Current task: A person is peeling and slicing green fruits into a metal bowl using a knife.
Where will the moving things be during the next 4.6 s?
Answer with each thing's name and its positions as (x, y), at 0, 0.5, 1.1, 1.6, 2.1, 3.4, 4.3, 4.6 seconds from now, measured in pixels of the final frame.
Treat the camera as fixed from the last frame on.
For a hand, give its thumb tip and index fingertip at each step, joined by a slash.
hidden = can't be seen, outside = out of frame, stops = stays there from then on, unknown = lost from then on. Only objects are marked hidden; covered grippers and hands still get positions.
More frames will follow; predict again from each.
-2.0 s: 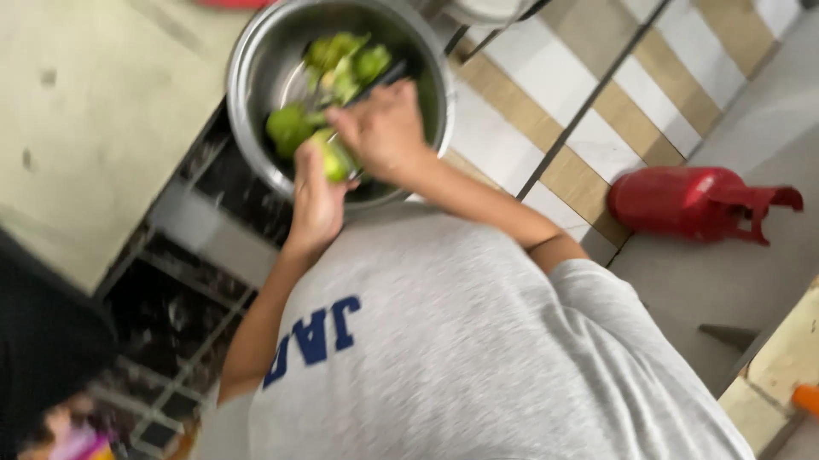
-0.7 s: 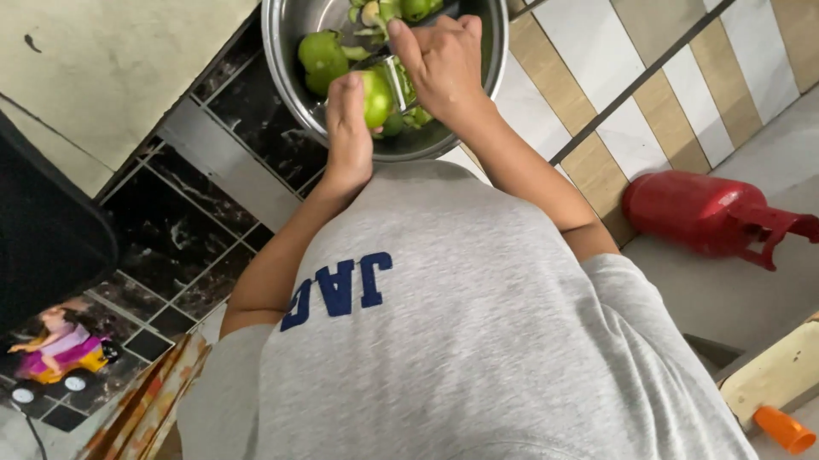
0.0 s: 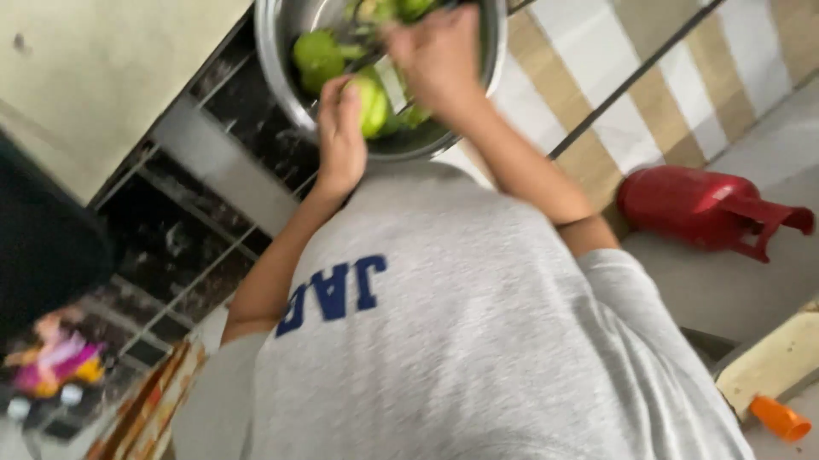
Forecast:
metal vegetable peeler: (393, 84) (393, 70) (387, 103) (392, 86) (387, 105) (401, 81) (393, 88) (390, 90)
pale green, mostly peeled fruit: (365, 105) (347, 95) (358, 112) (355, 95) (362, 108) (376, 100) (373, 105) (373, 96)
left hand: (347, 88)/(356, 78) (322, 73)/(344, 77) (353, 78)/(356, 85) (333, 61)/(357, 78) (356, 83)/(365, 82) (361, 82)/(373, 84) (360, 88)/(379, 88) (360, 71)/(384, 88)
right hand: (391, 15)/(421, 58) (387, 27)/(400, 62) (378, 52)/(400, 87) (389, 35)/(406, 78) (384, 57)/(404, 85) (402, 25)/(427, 70) outside/(437, 29) (391, 35)/(420, 78)

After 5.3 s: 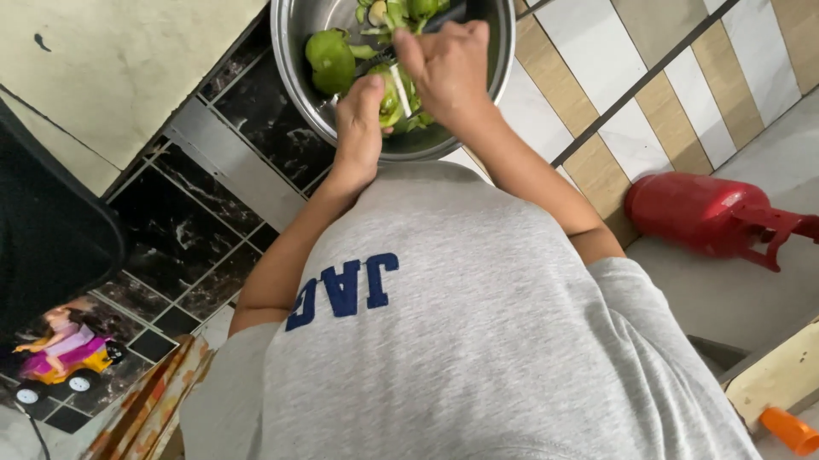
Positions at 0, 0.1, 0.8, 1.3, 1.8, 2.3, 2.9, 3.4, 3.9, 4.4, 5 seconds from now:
metal vegetable peeler: (402, 89) (392, 93) (413, 76) (411, 90) (409, 103) (407, 117) stops
pale green, mostly peeled fruit: (383, 97) (384, 99) (394, 90) (375, 77) (381, 84) (376, 87) (381, 99) (378, 101) stops
left hand: (374, 80)/(393, 89) (372, 77)/(383, 97) (382, 80)/(390, 64) (377, 80)/(380, 58) (373, 80)/(376, 69) (355, 66)/(375, 66) (361, 65)/(374, 85) (353, 64)/(376, 86) (355, 66)/(376, 87) stops
right hand: (404, 28)/(426, 79) (393, 42)/(418, 83) (405, 21)/(419, 66) (395, 50)/(375, 47) (399, 59)/(376, 37) (384, 64)/(375, 49) (391, 59)/(378, 60) (397, 58)/(413, 92) (397, 57)/(416, 94) stops

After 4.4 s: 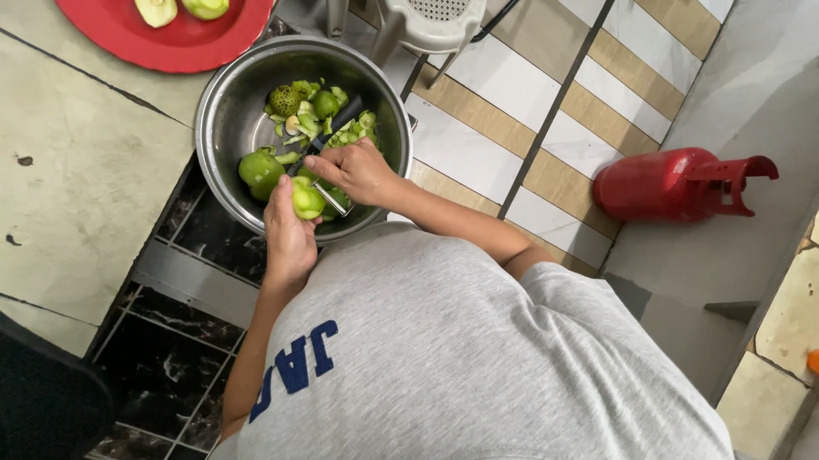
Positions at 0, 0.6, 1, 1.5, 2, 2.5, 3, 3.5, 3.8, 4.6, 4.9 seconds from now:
metal vegetable peeler: (330, 197) (332, 198) (331, 195) (333, 195) (333, 195) (333, 193) (342, 164) (322, 179) (329, 172) stops
pale green, mostly peeled fruit: (305, 198) (305, 199) (302, 195) (304, 196) (303, 196) (304, 194) (305, 178) (295, 172) (299, 183) stops
left hand: (279, 176)/(300, 187) (280, 176)/(300, 186) (276, 174)/(298, 185) (280, 176)/(297, 188) (279, 173)/(297, 187) (280, 172)/(298, 186) (284, 162)/(297, 166) (294, 156)/(295, 153) (290, 170)/(290, 166) (285, 169)/(292, 167) (283, 169)/(293, 165)
right hand: (305, 161)/(334, 182) (308, 161)/(335, 183) (308, 157)/(338, 181) (310, 155)/(341, 180) (309, 156)/(340, 179) (312, 156)/(339, 178) (328, 129)/(354, 155) (301, 139)/(334, 154) (307, 138)/(338, 156) (303, 131)/(337, 151) (307, 125)/(343, 150)

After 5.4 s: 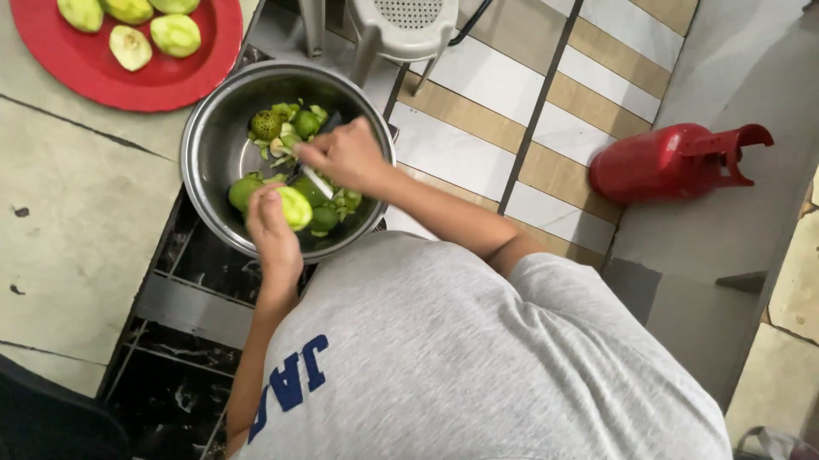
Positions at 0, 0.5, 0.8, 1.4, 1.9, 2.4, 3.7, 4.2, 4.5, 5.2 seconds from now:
metal vegetable peeler: (317, 180) (313, 201) (331, 181) (315, 184) (307, 199) (314, 195) (332, 159) (316, 195) (336, 164) (328, 168)
pale green, mostly peeled fruit: (290, 208) (306, 218) (303, 223) (303, 195) (295, 207) (298, 210) (293, 219) (303, 213) (289, 213) (301, 210)
left hand: (269, 190)/(278, 184) (288, 199)/(287, 201) (280, 204)/(284, 205) (271, 180)/(300, 184) (279, 189)/(286, 186) (283, 193)/(287, 193) (276, 207)/(287, 197) (293, 196)/(294, 193) (268, 201)/(279, 194) (282, 189)/(288, 191)
right hand: (293, 155)/(322, 169) (286, 177)/(319, 182) (303, 160)/(332, 169) (292, 149)/(333, 172) (283, 167)/(322, 177) (287, 166)/(325, 176) (308, 125)/(342, 141) (285, 163)/(323, 173) (313, 131)/(347, 149) (290, 142)/(328, 153)

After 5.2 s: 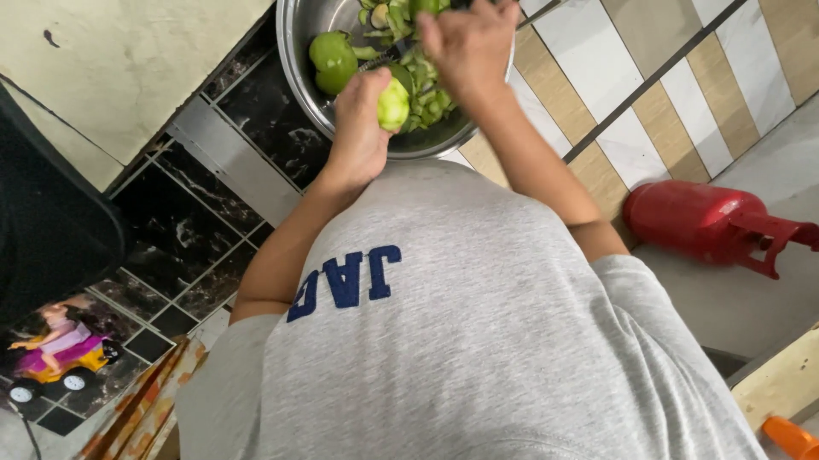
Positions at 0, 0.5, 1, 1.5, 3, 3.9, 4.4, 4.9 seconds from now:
metal vegetable peeler: (433, 72) (428, 73) (451, 69) (472, 65) (414, 79) (415, 72) (399, 88) (424, 69)
oval green-skinned fruit: (397, 78) (397, 78) (397, 78) (397, 78) (393, 81) (386, 96) (378, 101) (368, 85)
left hand: (384, 71)/(384, 76) (383, 76)/(381, 85) (369, 64)/(378, 79) (369, 15)/(371, 16) (386, 58)/(396, 54) (378, 90)/(387, 87) (392, 97)/(386, 86) (358, 70)/(376, 74)
right hand: (421, 19)/(447, 54) (419, 24)/(440, 61) (426, 9)/(441, 44) (486, 14)/(494, 66) (420, 22)/(437, 58) (418, 16)/(436, 47) (387, 35)/(419, 68) (411, 9)/(427, 26)

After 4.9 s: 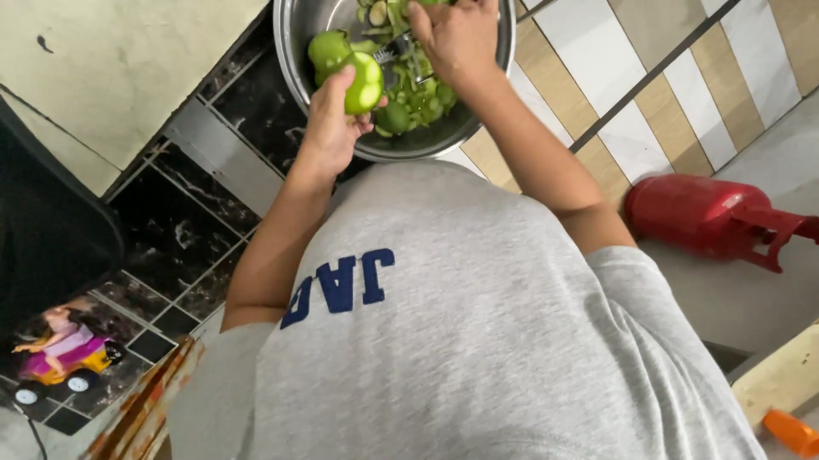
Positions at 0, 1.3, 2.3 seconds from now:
metal vegetable peeler: (420, 64) (436, 51) (396, 81)
left hand: (352, 67)/(371, 70) (356, 55)/(363, 46) (359, 74)/(366, 66)
right hand: (405, 2)/(422, 19) outside/(447, 30) (379, 33)/(410, 65)

